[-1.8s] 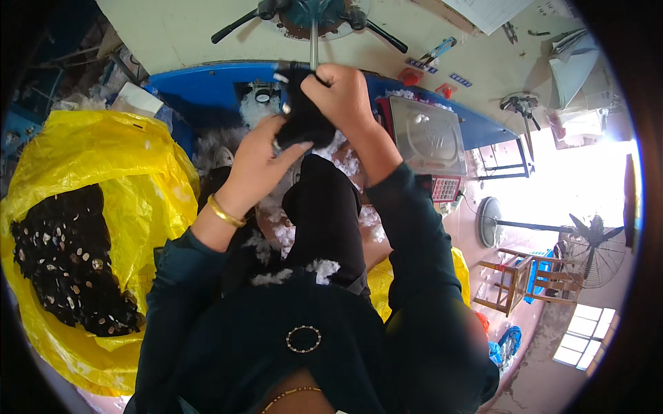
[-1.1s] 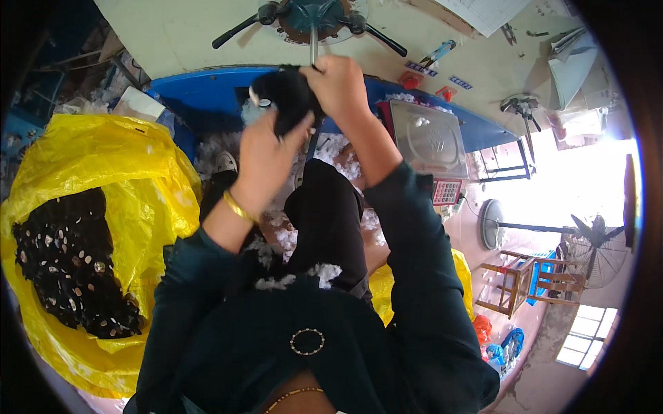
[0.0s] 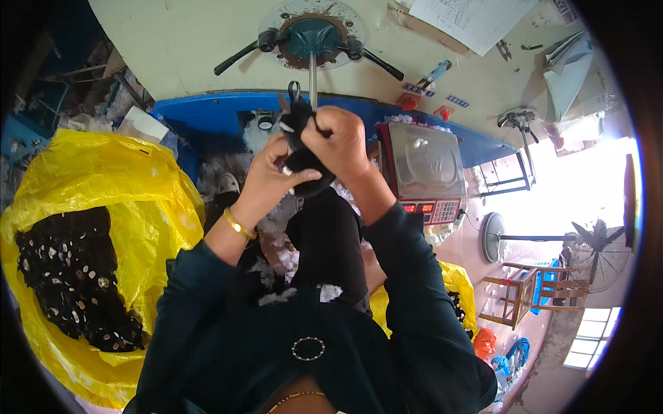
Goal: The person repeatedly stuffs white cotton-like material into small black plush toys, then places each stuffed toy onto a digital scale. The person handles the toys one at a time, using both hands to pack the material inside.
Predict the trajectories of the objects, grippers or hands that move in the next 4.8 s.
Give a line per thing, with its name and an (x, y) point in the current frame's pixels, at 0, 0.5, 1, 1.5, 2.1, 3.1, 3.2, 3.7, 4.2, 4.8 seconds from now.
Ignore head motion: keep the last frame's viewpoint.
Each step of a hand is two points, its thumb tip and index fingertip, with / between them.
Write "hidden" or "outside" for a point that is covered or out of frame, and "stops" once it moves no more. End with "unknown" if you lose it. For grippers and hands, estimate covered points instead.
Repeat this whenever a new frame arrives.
black plush toy with gold face: (305, 150) (309, 154) (334, 150) (324, 146) (282, 141) (434, 175) (434, 175) (387, 169) (312, 117) hidden
black plush toy with gold face: hidden hidden hidden hidden hidden hidden hidden (120, 208) (132, 216) (128, 201)
left hand: (315, 174)/(304, 153) (277, 131)/(286, 130) (326, 158)/(309, 145) (319, 150)/(308, 141) (269, 135)/(262, 124) (104, 296)/(95, 309) (103, 288)/(94, 292) (125, 214)/(112, 206) (136, 226)/(127, 216) (114, 202)/(123, 189)
right hand: (305, 120)/(325, 131) (318, 125)/(338, 134) (341, 132)/(335, 129) (327, 163)/(319, 118) (278, 152)/(323, 96) (474, 181)/(469, 189) (479, 180)/(472, 187) (384, 177)/(390, 164) (312, 110)/(310, 100) (418, 262)/(416, 246)

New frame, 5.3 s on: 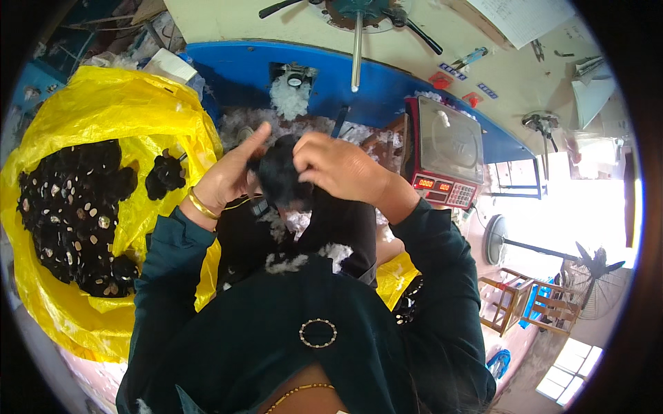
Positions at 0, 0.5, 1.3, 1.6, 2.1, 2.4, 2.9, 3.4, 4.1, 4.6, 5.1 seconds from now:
black plush toy with gold face: (280, 174) (304, 157) (343, 65) (338, 90) (328, 81) (317, 75) (334, 106) (331, 105) (346, 127) (363, 110) (348, 108)
left hand: (263, 133)/(281, 143) (300, 115)/(315, 107) (355, 94)/(345, 99) (344, 117)/(331, 99) (351, 110)/(345, 105) (345, 84)/(337, 85) (318, 96)/(331, 93) (348, 114)/(336, 95) (330, 89)/(337, 87) (377, 92)/(357, 83) (356, 103)/(341, 84)
right hand: (303, 177)/(307, 168) (305, 168)/(317, 165) (347, 35)/(362, 41) (347, 54)/(366, 62) (346, 41)/(358, 51) (343, 44)/(355, 54) (351, 69)/(367, 83) (349, 65)/(364, 77) (363, 84)/(375, 95) (383, 84)/(370, 77) (358, 112)/(359, 68)

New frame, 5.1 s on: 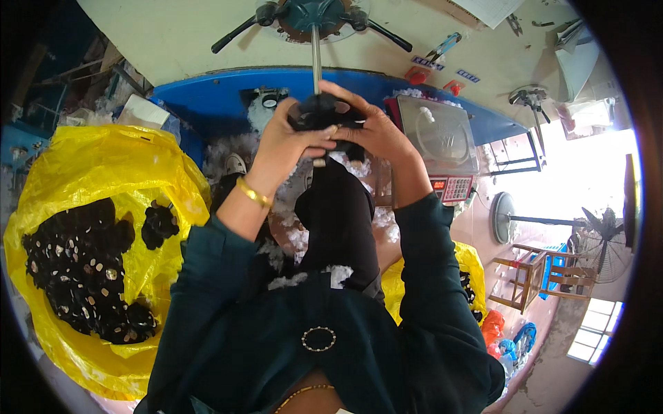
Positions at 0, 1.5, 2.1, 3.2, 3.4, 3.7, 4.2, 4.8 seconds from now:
black plush toy with gold face: (326, 122) (432, 139) (415, 135) hidden hidden hidden hidden hidden
black plush toy with gold face: (159, 225) (159, 225) (165, 236) (277, 188) (290, 191) (304, 123) (309, 99) (298, 103)
left hand: (327, 126)/(309, 106) (145, 200)/(135, 194) (164, 239)/(149, 227) (269, 159)/(273, 140) (271, 148)/(291, 140) (283, 101)/(299, 106) (316, 144)/(301, 119) (326, 133)/(315, 135)
right hand: (331, 135)/(323, 88) (454, 139)/(464, 147) (409, 137)/(422, 131) (278, 186)/(286, 172) (288, 197)/(300, 183) (307, 101)/(334, 109) (309, 70)/(325, 74) (307, 61)/(322, 72)

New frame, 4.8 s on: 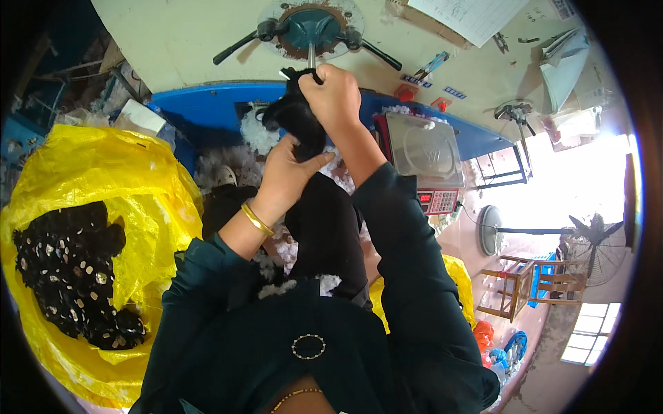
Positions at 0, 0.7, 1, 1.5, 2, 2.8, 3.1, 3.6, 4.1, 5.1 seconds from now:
black plush toy with gold face: (296, 116) (301, 129) (308, 108) (303, 112) (303, 134) (345, 135) (336, 140) (339, 133) (314, 128) (287, 162)
left hand: (321, 146)/(310, 147) (289, 130)/(300, 124) (319, 139)/(310, 126) (307, 141)/(299, 126) (282, 137)/(287, 120) (334, 120)/(329, 124) (332, 121)/(321, 123) (338, 113)/(319, 113) (321, 137)/(308, 113) (290, 147)/(284, 135)
right hand: (306, 76)/(319, 88) (309, 97)/(328, 108) (315, 94)/(321, 101) (309, 92)/(326, 101) (314, 107)/(333, 118) (344, 105)/(330, 100) (333, 140)/(326, 94) (334, 127)/(330, 86) (316, 142)/(322, 95) (302, 154)/(317, 119)

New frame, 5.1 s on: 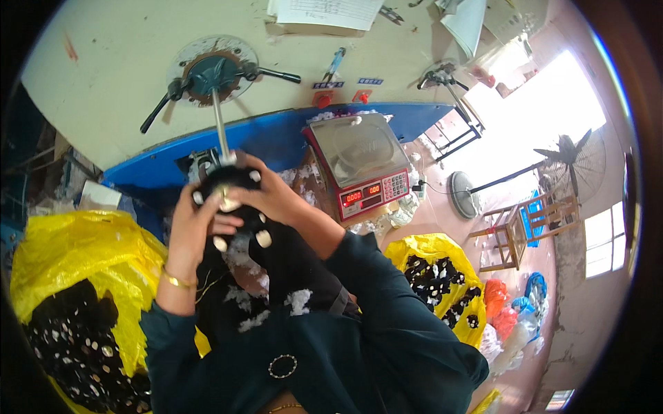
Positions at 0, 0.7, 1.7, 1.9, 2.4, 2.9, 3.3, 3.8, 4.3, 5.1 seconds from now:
black plush toy with gold face: (231, 202) (352, 148) (261, 237) (254, 194) (234, 125) (275, 238) hidden hidden hidden hidden
black plush toy with gold face: hidden hidden (105, 312) (105, 312) (105, 312) (105, 312) (105, 312) (102, 309) (211, 238) (222, 246)
left hand: (215, 189)/(211, 180) (202, 240)/(210, 240) (251, 261)/(222, 220) (241, 235)/(220, 204) (231, 152)/(219, 144) (227, 216)/(231, 197) (165, 255)/(156, 236) (110, 316)/(95, 307) (189, 269)/(179, 249) (193, 213)/(212, 196)
right hand: (229, 191)/(237, 156) (396, 143)/(397, 155) (259, 255)/(240, 213) (239, 213)/(234, 181) (220, 122)/(217, 118) (262, 242)/(242, 203) (414, 247)/(421, 240) (349, 206)/(345, 198) (203, 225)/(207, 221) (234, 262)/(238, 246)

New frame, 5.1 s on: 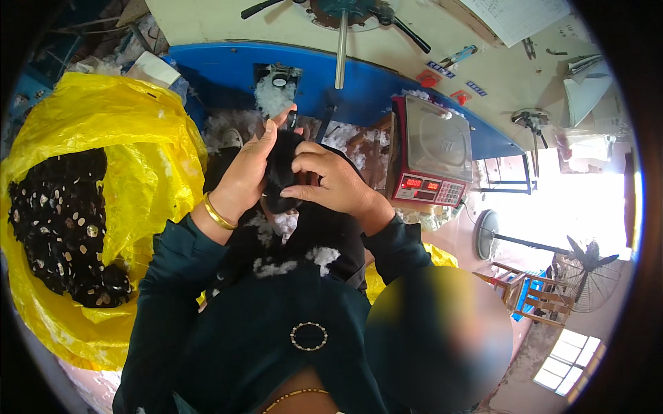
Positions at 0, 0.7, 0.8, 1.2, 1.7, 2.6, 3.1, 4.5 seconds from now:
black plush toy with gold face: (283, 169) (331, 67) (337, 58) (330, 89) (320, 73) (331, 97) (329, 92) (359, 102)
left hand: (269, 120)/(295, 112) (321, 77)/(323, 81) (334, 87)/(325, 83) (325, 129)/(314, 106) (341, 107)/(335, 113) (313, 100)/(320, 99) (330, 116)/(326, 97) (357, 95)/(339, 87)
right hand: (288, 190)/(300, 176) (330, 42)/(343, 51) (336, 28)/(348, 35) (334, 59)/(348, 69) (334, 36)/(347, 49) (337, 70)/(355, 82) (341, 67)/(348, 73) (364, 81)/(354, 67)

